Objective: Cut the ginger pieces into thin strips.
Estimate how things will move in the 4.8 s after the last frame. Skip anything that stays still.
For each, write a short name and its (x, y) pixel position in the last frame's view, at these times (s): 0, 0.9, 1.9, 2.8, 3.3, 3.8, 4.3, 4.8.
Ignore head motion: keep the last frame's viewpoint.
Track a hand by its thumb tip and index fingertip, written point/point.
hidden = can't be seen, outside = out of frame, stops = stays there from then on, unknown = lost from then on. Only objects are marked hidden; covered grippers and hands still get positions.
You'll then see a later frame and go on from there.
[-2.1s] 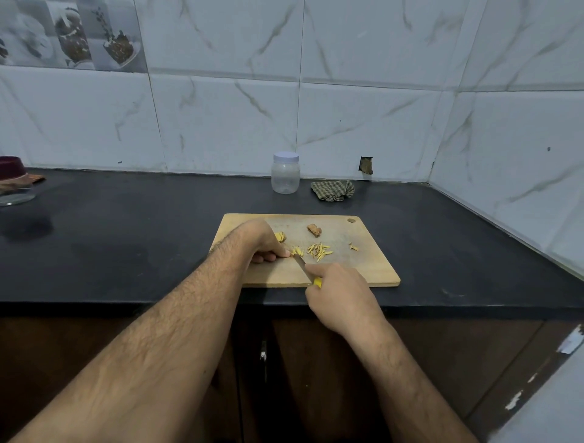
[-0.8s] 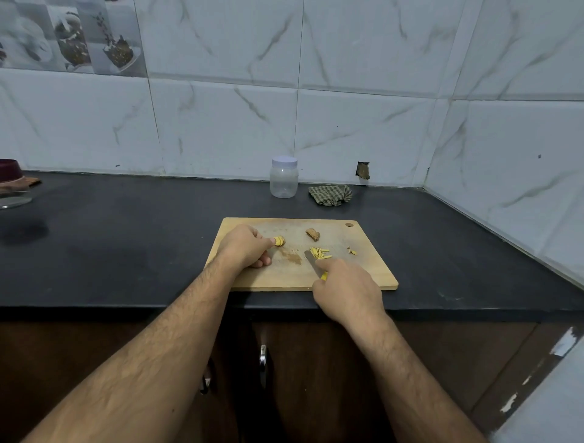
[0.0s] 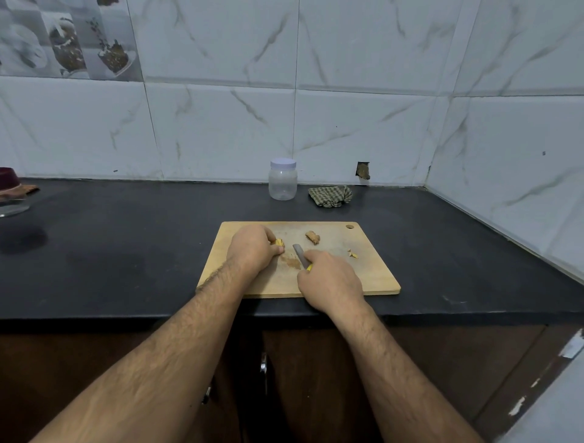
small knife with yellow handle: (304, 258) (305, 258) (305, 267) (300, 269) (307, 271) (303, 269) (306, 275) (302, 270)
yellow ginger slice: (279, 244) hidden (293, 264) stops
left hand: (282, 245)/(273, 239) (266, 246)/(273, 242) (293, 268)/(294, 263) (296, 269)/(294, 263) (290, 263)/(292, 263) (290, 264)/(286, 263) (290, 262)/(274, 261) (290, 263)/(275, 263)
right hand: (305, 267)/(300, 249) (309, 271)/(304, 256) (316, 287)/(302, 266) (309, 289)/(294, 265) (318, 290)/(305, 259) (317, 288)/(300, 261) (319, 297)/(305, 270) (314, 286)/(301, 259)

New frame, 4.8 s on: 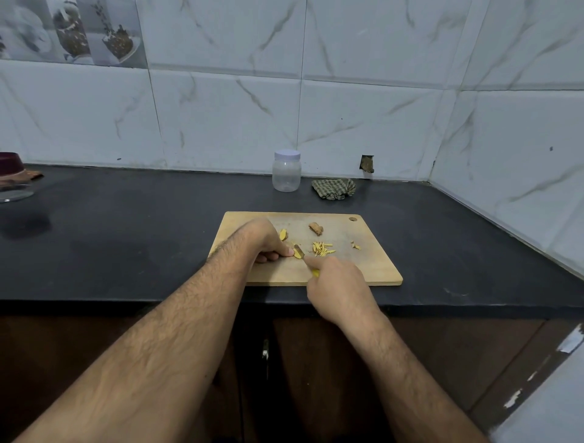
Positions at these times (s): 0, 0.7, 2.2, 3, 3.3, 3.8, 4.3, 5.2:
left hand: (293, 253)/(278, 253) (293, 253)/(279, 253) (291, 252)/(281, 250) (289, 254)/(280, 250) (289, 254)/(281, 250) (289, 253)/(280, 250) (290, 254)/(281, 250) (268, 241)/(267, 246)
right hand: (317, 275)/(305, 249) (317, 277)/(303, 253) (319, 281)/(309, 254) (322, 290)/(306, 267) (320, 281)/(306, 255) (314, 279)/(300, 251) (317, 288)/(303, 263) (314, 274)/(301, 251)

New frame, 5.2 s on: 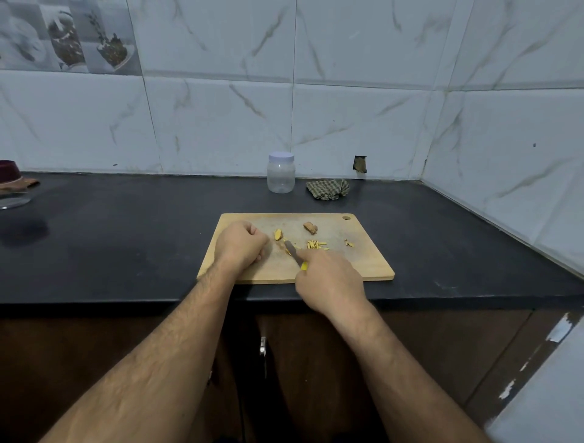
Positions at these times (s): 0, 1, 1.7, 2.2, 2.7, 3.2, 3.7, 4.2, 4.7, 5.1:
small knife with yellow handle: (297, 257) (310, 252) (300, 250) (298, 241) (299, 240) (302, 243) (300, 249) (295, 254) stops
yellow ginger slice: (278, 235) (278, 235) (278, 235) (279, 233) (286, 242) (294, 251) (287, 251) stops
left hand: (263, 240)/(262, 246) (268, 230)/(263, 240) (266, 232)/(264, 239) (278, 231)/(272, 221) (277, 229)/(279, 223) (287, 247)/(291, 242) (282, 253)/(286, 246) (286, 255)/(289, 250) stops
right hand: (308, 270)/(295, 248) (319, 263)/(308, 245) (314, 261)/(298, 246) (307, 255)/(301, 247) (306, 252)/(302, 246) (312, 259)/(302, 253) (316, 276)/(298, 251) (304, 275)/(292, 257) (306, 286)/(293, 267) (305, 277)/(293, 254)

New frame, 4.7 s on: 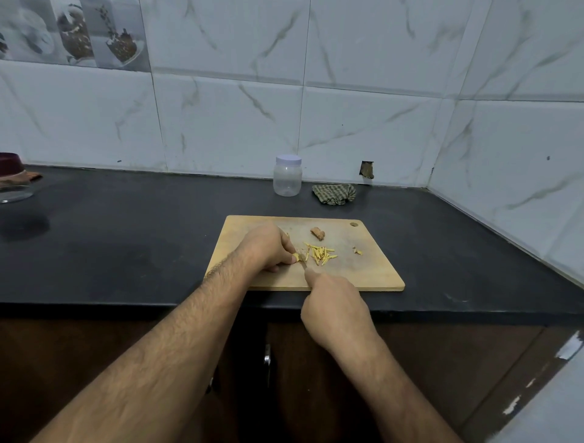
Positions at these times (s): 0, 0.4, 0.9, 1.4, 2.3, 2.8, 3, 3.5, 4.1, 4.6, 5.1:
left hand: (296, 257)/(298, 255) (295, 258)/(297, 254) (296, 259)/(296, 253) (295, 259)/(294, 253) (294, 259)/(294, 256) (294, 261)/(293, 255) (294, 260)/(292, 255) (293, 262)/(294, 257) (289, 257)/(288, 255) (289, 257)/(287, 255) (280, 249)/(283, 253)
right hand: (316, 295)/(302, 275) (314, 286)/(302, 261) (308, 279)/(293, 253) (315, 288)/(302, 259) (315, 297)/(302, 274) (311, 283)/(300, 254) (310, 283)/(298, 256) (314, 290)/(302, 267) (307, 283)/(296, 259) (315, 298)/(301, 274) (312, 283)/(299, 261)

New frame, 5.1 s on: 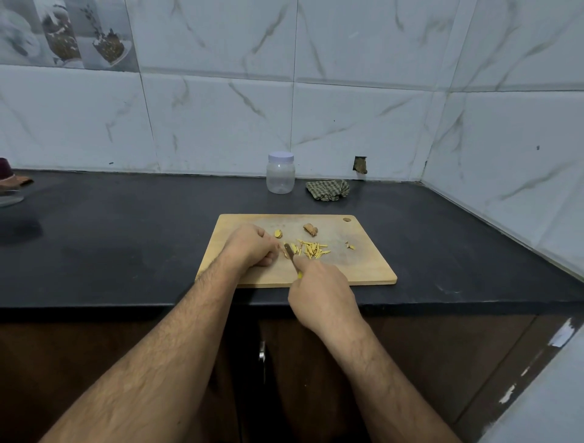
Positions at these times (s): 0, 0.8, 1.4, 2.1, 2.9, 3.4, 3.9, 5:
small knife with yellow handle: (293, 258) (308, 263) (300, 240) (301, 239) (301, 240) (305, 259) (296, 258) (296, 257)
yellow ginger slice: (277, 234) (277, 234) hidden hidden hidden (288, 254) stops
left hand: (272, 246)/(275, 250) (264, 238)/(270, 243) (282, 236)/(278, 225) (276, 227)/(274, 232) (274, 243)/(273, 245) (284, 254)/(286, 251) (289, 259)/(287, 254) (290, 257)/(285, 252)
right hand: (303, 279)/(291, 258) (318, 278)/(308, 266) (309, 258)/(302, 242) (309, 257)/(301, 228) (313, 262)/(301, 237) (315, 280)/(303, 248) (307, 280)/(293, 255) (307, 278)/(295, 247)

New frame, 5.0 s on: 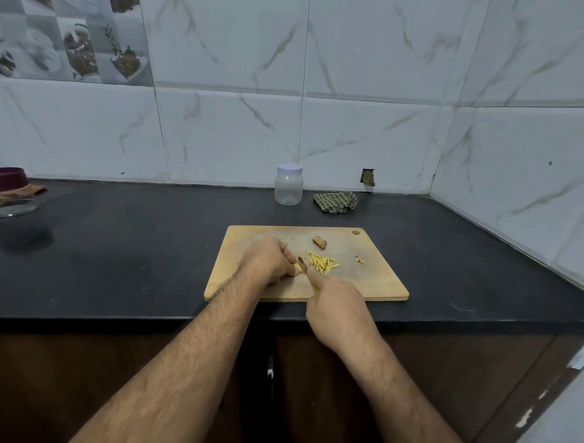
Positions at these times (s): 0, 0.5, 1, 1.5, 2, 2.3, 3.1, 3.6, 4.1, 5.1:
right hand: (318, 293)/(306, 261) (314, 291)/(301, 262) (320, 295)/(308, 266) (314, 291)/(301, 264) (322, 297)/(309, 270) (318, 295)/(303, 267) (319, 297)/(306, 270) (314, 293)/(302, 263) (318, 297)/(305, 269) (318, 304)/(304, 276)

